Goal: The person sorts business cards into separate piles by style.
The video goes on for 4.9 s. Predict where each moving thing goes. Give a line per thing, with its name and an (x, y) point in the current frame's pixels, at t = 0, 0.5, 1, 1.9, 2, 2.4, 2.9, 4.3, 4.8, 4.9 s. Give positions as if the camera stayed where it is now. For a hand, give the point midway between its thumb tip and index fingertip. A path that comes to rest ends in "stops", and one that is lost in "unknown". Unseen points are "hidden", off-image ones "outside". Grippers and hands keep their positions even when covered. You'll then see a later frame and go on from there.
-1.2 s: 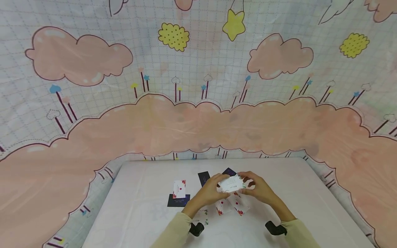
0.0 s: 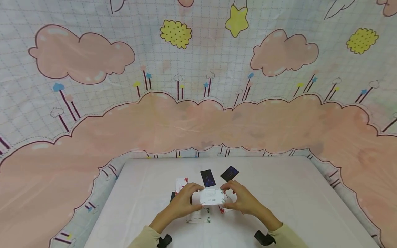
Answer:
white business card with green leaves: (212, 197) (205, 207) (201, 213) stops
left hand: (200, 198) (193, 207) (189, 214) (187, 212) (187, 212) (187, 212) (187, 213) (204, 188) (213, 186) (214, 186)
right hand: (217, 197) (210, 207) (206, 213) (203, 210) (203, 211) (203, 211) (203, 212) (226, 195) (224, 197) (224, 198)

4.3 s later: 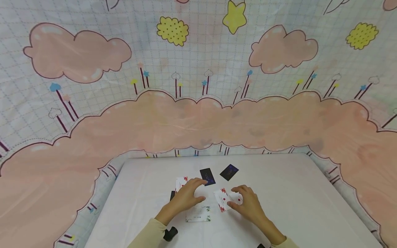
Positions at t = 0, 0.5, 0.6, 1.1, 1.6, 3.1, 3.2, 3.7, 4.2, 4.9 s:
white business card with red flowers: (223, 200) (223, 200) (223, 200) (222, 198) (222, 199) (222, 196) (222, 195) (223, 192) (224, 194) (218, 191)
left hand: (202, 190) (212, 187) (213, 187) (215, 193) (215, 194) (213, 193) (213, 192) (215, 188) (213, 190) (206, 192)

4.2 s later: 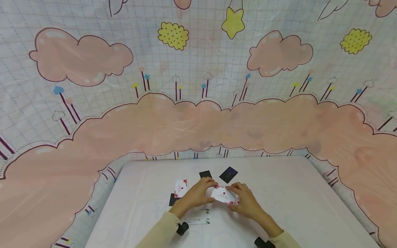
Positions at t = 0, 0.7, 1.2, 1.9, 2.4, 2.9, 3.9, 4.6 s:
white business card with red flowers: (224, 195) (217, 192) (214, 192) (213, 194) (215, 200) (216, 196) stops
left hand: (213, 192) (206, 194) (204, 195) (203, 198) (204, 200) (204, 197) (222, 188) (229, 190)
right hand: (223, 197) (221, 195) (217, 195) (217, 198) (218, 199) (220, 197) (237, 186) (239, 197)

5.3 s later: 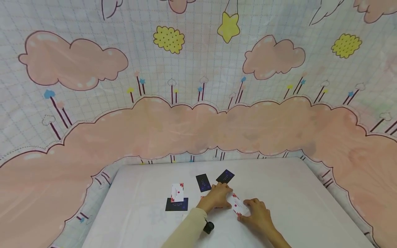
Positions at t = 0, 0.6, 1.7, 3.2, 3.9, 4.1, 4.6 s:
white business card with red flowers: (238, 205) (242, 201) (244, 205) (233, 192) (223, 191) (220, 192) (216, 195)
left hand: (228, 199) (228, 198) (231, 199) (220, 189) (209, 191) (206, 192) (202, 196)
right hand: (237, 210) (237, 206) (238, 205) (234, 191) (225, 191) (224, 192) (218, 195)

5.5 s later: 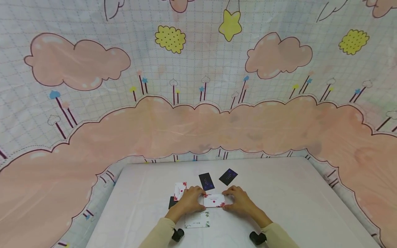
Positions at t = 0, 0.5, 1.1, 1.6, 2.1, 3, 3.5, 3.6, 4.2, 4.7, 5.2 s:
left hand: (202, 202) (202, 202) (199, 199) (192, 196) (180, 190) (172, 183) (171, 186) (170, 187) stops
right hand: (218, 200) (218, 201) (219, 200) (218, 194) (211, 190) (187, 191) (183, 195) stops

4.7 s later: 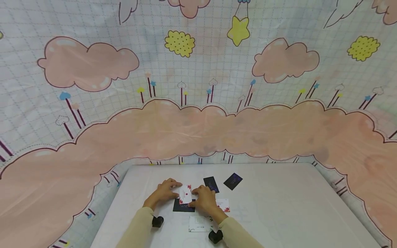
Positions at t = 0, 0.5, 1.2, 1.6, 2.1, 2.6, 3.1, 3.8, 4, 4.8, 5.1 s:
white business card with red flowers: (185, 194) (185, 193) (184, 192) (183, 189) (184, 188) (189, 186) (194, 184) (196, 185) (198, 185) (206, 190) (208, 192)
left hand: (176, 190) (176, 190) (174, 190) (174, 189) (175, 187) (177, 184) (182, 183) (187, 182) (189, 181) (198, 188) (199, 191)
right hand: (186, 198) (186, 197) (186, 197) (186, 194) (187, 193) (193, 191) (196, 189) (200, 188) (203, 188) (212, 192) (214, 194)

